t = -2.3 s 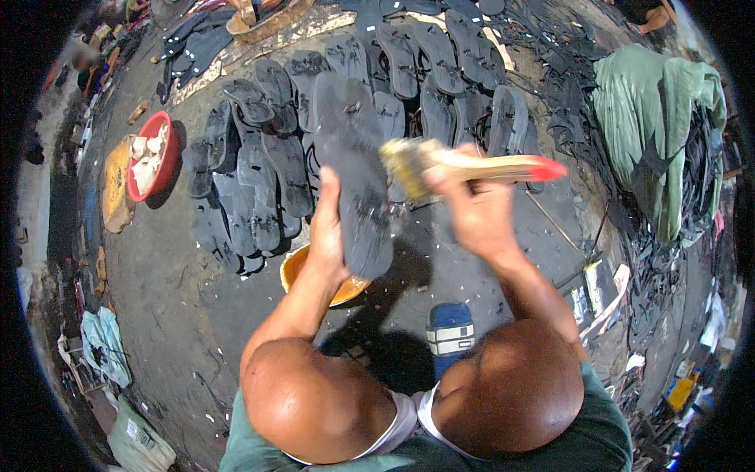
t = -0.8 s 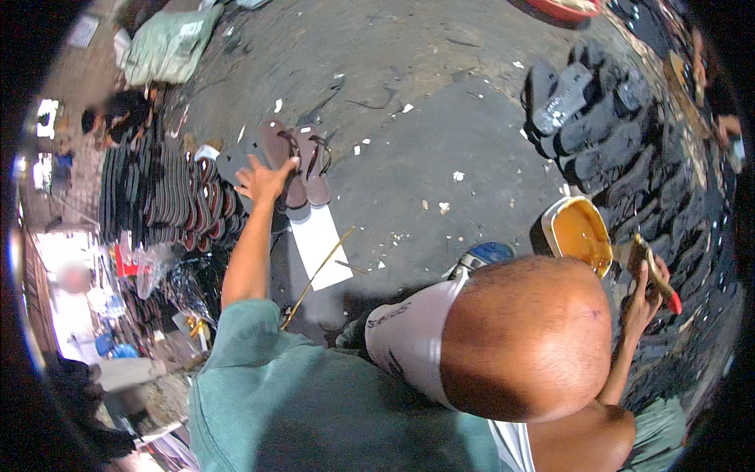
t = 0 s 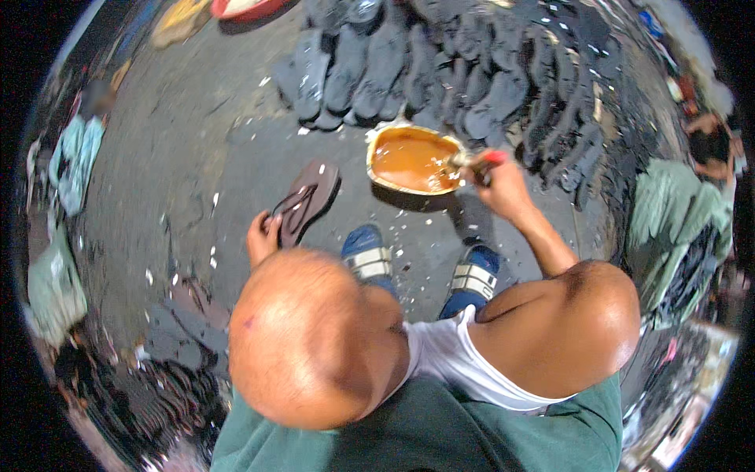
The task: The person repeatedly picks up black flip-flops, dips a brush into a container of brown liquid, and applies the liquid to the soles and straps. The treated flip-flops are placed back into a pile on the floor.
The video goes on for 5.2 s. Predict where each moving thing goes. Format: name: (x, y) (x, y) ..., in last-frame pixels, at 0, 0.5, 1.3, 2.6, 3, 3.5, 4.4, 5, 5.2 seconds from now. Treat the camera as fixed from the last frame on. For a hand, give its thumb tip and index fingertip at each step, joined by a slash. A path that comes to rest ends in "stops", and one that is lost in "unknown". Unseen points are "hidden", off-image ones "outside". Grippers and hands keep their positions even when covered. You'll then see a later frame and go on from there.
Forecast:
wooden brush with red tip: (475, 163) (464, 175) (558, 121) (618, 91) (594, 95) (522, 164) (493, 144) (493, 124) (488, 122)
black-soled brown flip-flop: (307, 201) (308, 206) (464, 21) (484, 87) (479, 84) (465, 50) hidden hidden hidden
left hand: (268, 220)/(262, 216) (301, 229)/(285, 201) (453, 23)/(473, 28) (476, 87)/(486, 82) (462, 65)/(488, 84) (451, 23)/(476, 42) (335, 115)/(329, 112) (186, 351)/(200, 358) (194, 346)/(200, 355)
right hand: (466, 176)/(472, 165) (462, 181)/(471, 176) (524, 112)/(514, 100) (586, 62)/(581, 48) (560, 89)/(569, 66) (493, 159)/(497, 140) (476, 148)/(478, 134) (470, 131)/(470, 115) (467, 131)/(466, 117)

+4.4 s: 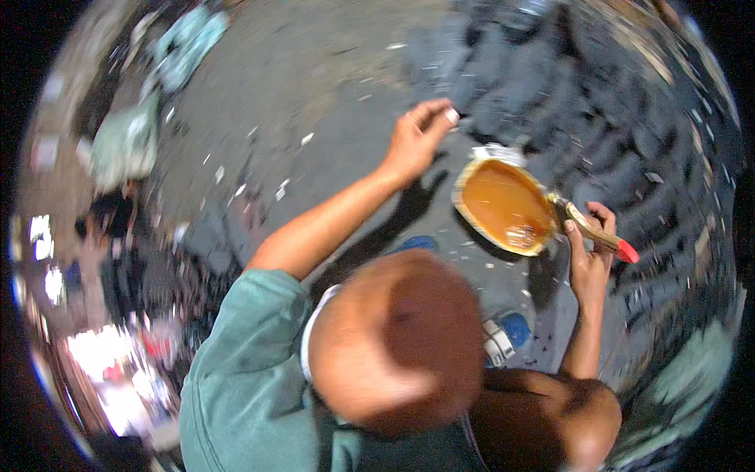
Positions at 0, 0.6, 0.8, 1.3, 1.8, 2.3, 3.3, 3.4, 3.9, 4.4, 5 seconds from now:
wooden brush with red tip: (592, 231) (604, 210) (599, 207) (596, 222) (574, 223) (559, 241) (638, 241) (659, 228) (665, 226) (678, 273) (639, 235)
black-soled brown flip-flop: hidden (262, 216) (264, 214) (293, 177) (369, 170) (384, 193) (457, 39) (522, 58) (550, 76) stops
black-soled brown flip-flop: hidden (249, 233) (252, 233) (267, 188) (348, 130) (359, 153) stops
black-soled brown flip-flop: hidden (224, 228) (223, 224) (230, 182) (310, 138) (332, 132) stops
black-soled brown flip-flop: hidden (210, 244) (214, 244) (213, 199) (295, 133) (311, 105) stops
left hand: (449, 120)/(446, 111) (222, 256)/(232, 265) (231, 255)/(234, 262) (240, 220)/(240, 212) (294, 179)/(285, 172) (333, 227)/(322, 209) (476, 36)/(507, 50) (551, 45)/(574, 62) (603, 96)/(612, 100) (594, 83)/(616, 104) (586, 74)/(620, 114)
right hand: (575, 226)/(584, 211) (577, 204)/(587, 186) (575, 204)/(582, 187) (580, 218)/(586, 205) (550, 225)/(560, 215) (542, 246)/(558, 239) (613, 239)/(607, 214) (637, 212)/(628, 188) (640, 194)/(641, 181) (653, 223)/(661, 214) (611, 210)/(623, 192)

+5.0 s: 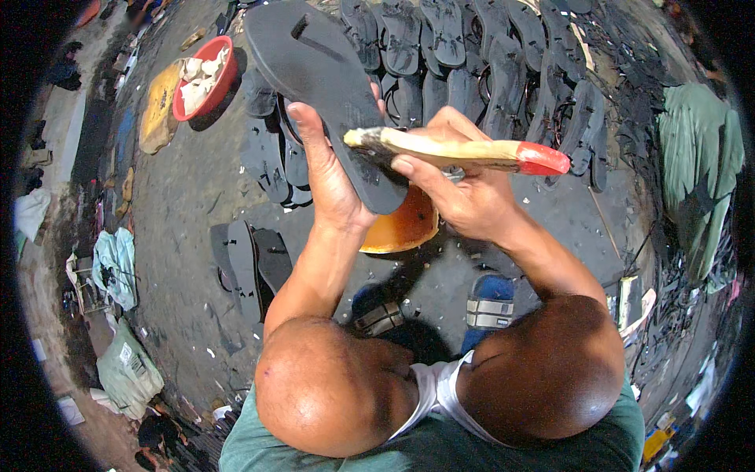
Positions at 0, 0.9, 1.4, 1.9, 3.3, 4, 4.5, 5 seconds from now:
wooden brush with red tip: (454, 150) (521, 52) (521, 66) (489, 124) (413, 198) (453, 211) (463, 198) (484, 158)
black-soled brown flip-flop: (330, 104) (400, 121) (404, 132) (387, 125) hidden hidden hidden hidden
black-soled brown flip-flop: (272, 262) (272, 262) (272, 262) (272, 262) (272, 262) (318, 253) (313, 251) (287, 249)
left hand: (282, 112)/(359, 85) (379, 136)/(406, 118) (363, 132)/(422, 126) (346, 126)/(409, 120) (260, 249)/(232, 247) (326, 306)/(300, 277) (306, 253)/(290, 247) (302, 260)/(293, 249)
right hand: (404, 165)/(401, 141) (450, 54)/(451, 42) (461, 86)/(457, 62) (444, 129)/(443, 105) (416, 202)/(419, 187) (443, 226)/(451, 211) (448, 212)/(453, 204) (454, 168)/(451, 161)

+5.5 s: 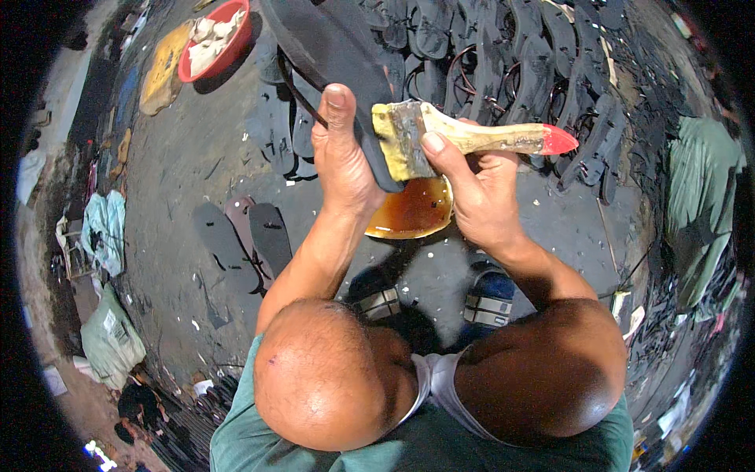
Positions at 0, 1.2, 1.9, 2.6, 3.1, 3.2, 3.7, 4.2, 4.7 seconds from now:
wooden brush with red tip: (472, 138) (555, 94) (548, 95) (587, 129) (436, 185) (423, 192) (465, 192) (461, 199) (479, 185)
black-soled brown flip-flop: (340, 77) (419, 86) (427, 121) (433, 57) (444, 71) stops
black-soled brown flip-flop: (270, 240) (270, 240) (270, 240) (270, 240) (270, 240) (267, 239) (283, 258) (326, 212) (264, 208)
left hand: (324, 92)/(363, 85) (414, 118)/(421, 94) (392, 129)/(438, 127) (413, 51)/(445, 56) (299, 198)/(281, 192) (287, 246)/(253, 245) (320, 294)/(286, 287) (338, 251)/(308, 230) (281, 231)/(274, 209)
right hand: (429, 143)/(421, 129) (493, 93)/(492, 79) (494, 101)/(495, 74) (571, 122)/(560, 112) (432, 193)/(436, 179) (423, 196)/(426, 181) (450, 208)/(462, 200) (454, 217)/(461, 201) (462, 202)/(463, 190)

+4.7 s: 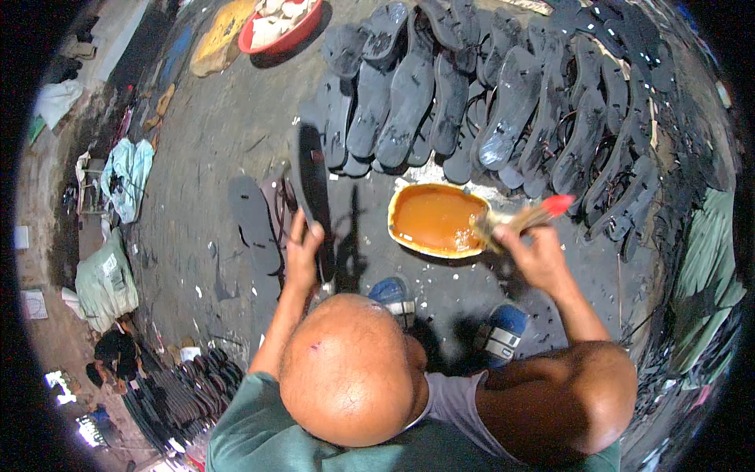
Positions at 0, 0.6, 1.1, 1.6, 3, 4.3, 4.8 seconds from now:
wooden brush with red tip: (521, 219) (560, 175) (541, 197) (626, 177) (610, 186) (490, 232) (496, 231)
black-soled brown flip-flop: (311, 195) (456, 89) (442, 90) (463, 104) (433, 105) (464, 101) (464, 101)
black-soled brown flip-flop: (254, 227) (254, 227) (254, 227) (254, 227) (254, 227) (328, 217) (290, 213)
left hand: (322, 221)/(317, 199) (447, 99)/(458, 100) (406, 81)/(457, 79) (442, 122)/(460, 97) (415, 81)/(455, 92) (318, 270)/(301, 243) (320, 230)/(304, 217)
right hand: (503, 232)/(505, 222) (520, 165)/(513, 144) (492, 198)/(496, 182) (583, 155)/(581, 147) (582, 180)/(579, 170) (490, 244)/(496, 231) (495, 241)/(504, 233)

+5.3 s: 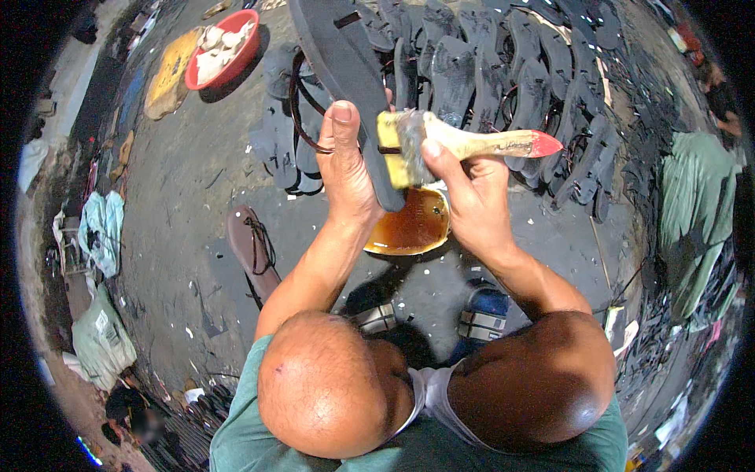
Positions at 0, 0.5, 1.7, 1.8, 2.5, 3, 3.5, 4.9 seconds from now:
wooden brush with red tip: (466, 144) (477, 160) (527, 128) (542, 94) (504, 185) (433, 200) (437, 213) (484, 154)
black-soled brown flip-flop: (352, 94) (356, 108) (443, 144) (430, 142) (334, 120) (337, 140) (337, 140) hidden
black-soled brown flip-flop: (252, 250) (252, 250) (252, 250) (252, 250) (252, 250) (252, 250) (247, 243) (336, 122)
left hand: (328, 107)/(369, 97) (319, 114)/(379, 94) (407, 147)/(443, 143) (388, 145)/(438, 145) (315, 107)/(351, 104) (294, 193)/(272, 189) (274, 274)/(246, 262) (312, 130)/(358, 102)
right hand: (430, 150)/(422, 132) (428, 165)/(431, 144) (468, 132)/(472, 103) (489, 109)/(491, 82) (463, 196)/(462, 184) (424, 212)/(430, 196) (437, 226)/(444, 211) (443, 156)/(441, 147)

